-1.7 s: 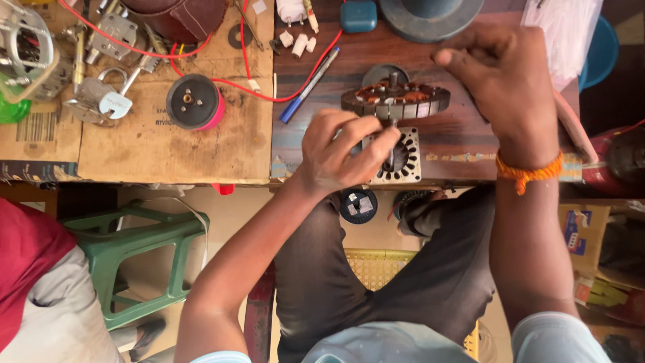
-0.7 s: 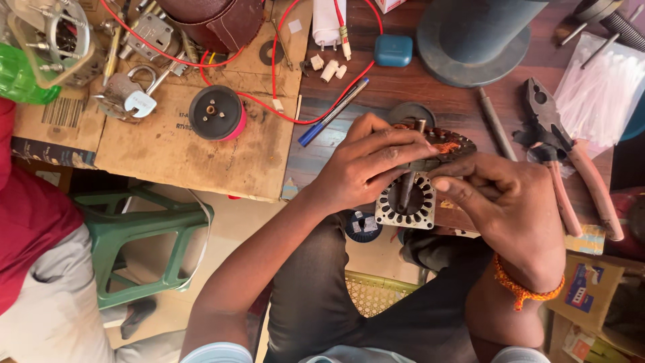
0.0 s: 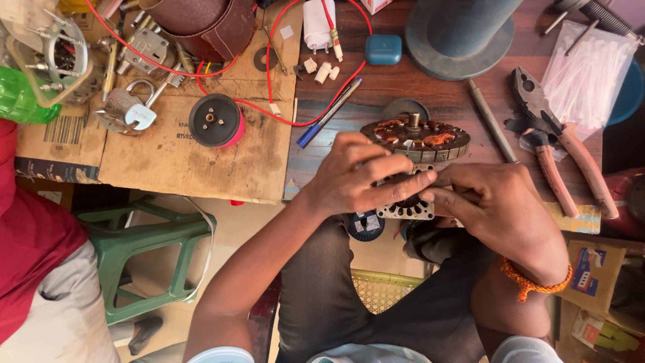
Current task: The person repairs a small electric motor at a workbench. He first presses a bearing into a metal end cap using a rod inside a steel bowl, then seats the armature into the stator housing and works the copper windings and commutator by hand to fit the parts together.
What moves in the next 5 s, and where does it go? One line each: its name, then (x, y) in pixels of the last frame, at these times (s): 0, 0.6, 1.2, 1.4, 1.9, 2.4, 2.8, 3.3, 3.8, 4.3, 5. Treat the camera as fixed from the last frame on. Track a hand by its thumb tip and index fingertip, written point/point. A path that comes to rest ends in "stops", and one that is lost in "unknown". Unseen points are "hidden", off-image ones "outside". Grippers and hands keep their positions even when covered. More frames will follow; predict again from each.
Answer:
round copper-wound armature on shaft: (415, 139) (409, 134) (404, 134) (405, 131) (407, 132) (411, 128) (408, 126) stops
left hand: (411, 181)/(433, 179) (408, 164)/(400, 166) (399, 159)/(388, 163) (398, 160)/(394, 158) (401, 150)/(414, 103) (402, 165)/(412, 158) (405, 161)/(396, 159) (399, 154)/(396, 157) (397, 155)/(393, 160) (402, 152)/(398, 157) (404, 151)/(400, 156)
right hand: (431, 197)/(437, 193) (440, 175)/(447, 164) (430, 114)/(434, 106) (437, 100)/(443, 93) (433, 155)/(434, 147) (427, 195)/(425, 178) (425, 131)/(434, 116) (420, 96)/(428, 93) (418, 96)/(428, 91) (428, 92)/(433, 85) (434, 83)/(441, 79)

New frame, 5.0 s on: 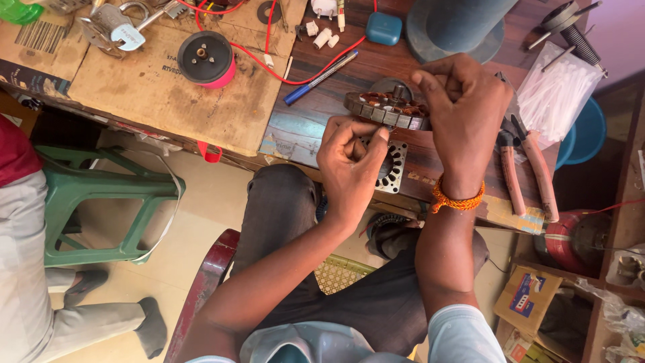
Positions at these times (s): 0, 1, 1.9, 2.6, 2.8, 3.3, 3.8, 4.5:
round copper-wound armature on shaft: (390, 111) (405, 116) (411, 115) (411, 111) (411, 115) (407, 114) (420, 123) (411, 118)
left hand: (385, 134)/(379, 138) (402, 139)/(428, 61) (397, 150)/(404, 142) (410, 138)/(390, 138) (410, 140)/(386, 144) (407, 138)/(406, 130) (415, 135)/(429, 87) (403, 141)/(426, 66)
right hand: (425, 75)/(432, 72) (428, 151)/(434, 145) (423, 184)/(423, 170) (429, 100)/(434, 93) (430, 100)/(433, 95) (464, 89)/(473, 89) (476, 139)/(483, 132) (452, 132)/(460, 127)

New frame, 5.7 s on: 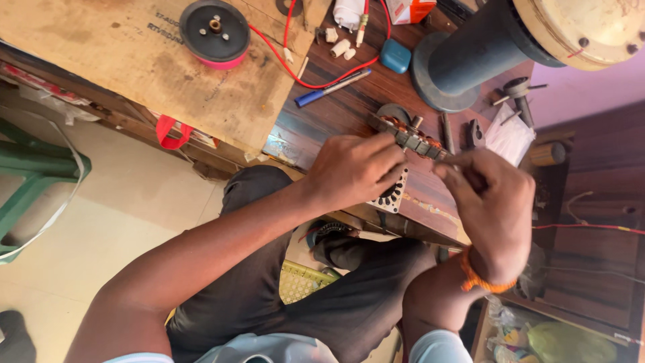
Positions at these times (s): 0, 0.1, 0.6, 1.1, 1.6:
round copper-wound armature on shaft: (410, 138) (408, 137) (413, 141) (419, 145) (427, 147)
left hand: (401, 168)/(391, 163) (402, 165)/(390, 160) (414, 157)/(455, 144) (415, 168)/(460, 94) (413, 163)/(441, 159)
right hand: (439, 168)/(446, 161) (436, 150)/(442, 146) (458, 126)/(459, 123) (465, 168)/(466, 167) (411, 186)/(417, 187)

